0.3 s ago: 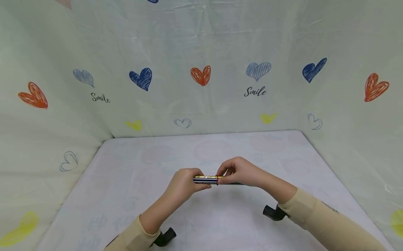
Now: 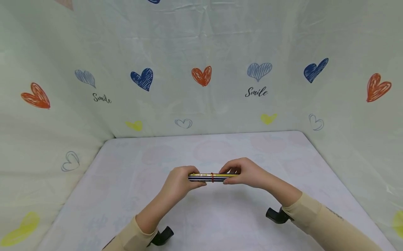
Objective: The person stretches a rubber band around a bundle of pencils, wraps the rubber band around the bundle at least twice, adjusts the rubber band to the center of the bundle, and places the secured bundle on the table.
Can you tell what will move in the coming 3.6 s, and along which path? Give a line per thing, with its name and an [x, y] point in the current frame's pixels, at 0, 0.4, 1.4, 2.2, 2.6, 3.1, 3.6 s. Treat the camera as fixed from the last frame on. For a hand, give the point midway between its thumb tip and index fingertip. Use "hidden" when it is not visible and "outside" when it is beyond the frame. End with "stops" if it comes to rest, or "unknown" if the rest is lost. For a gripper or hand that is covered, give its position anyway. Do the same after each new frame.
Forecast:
bundle of pencils: [215, 178] [213, 172] [213, 160] [217, 158] [217, 157] [217, 160] [216, 166]
red rubber band: [213, 178] [208, 172] [208, 160] [214, 158] [215, 157] [215, 160] [214, 166]
left hand: [201, 184] [195, 178] [197, 162] [199, 160] [197, 160] [199, 163] [199, 170]
right hand: [220, 181] [224, 177] [222, 162] [231, 160] [234, 158] [233, 161] [233, 168]

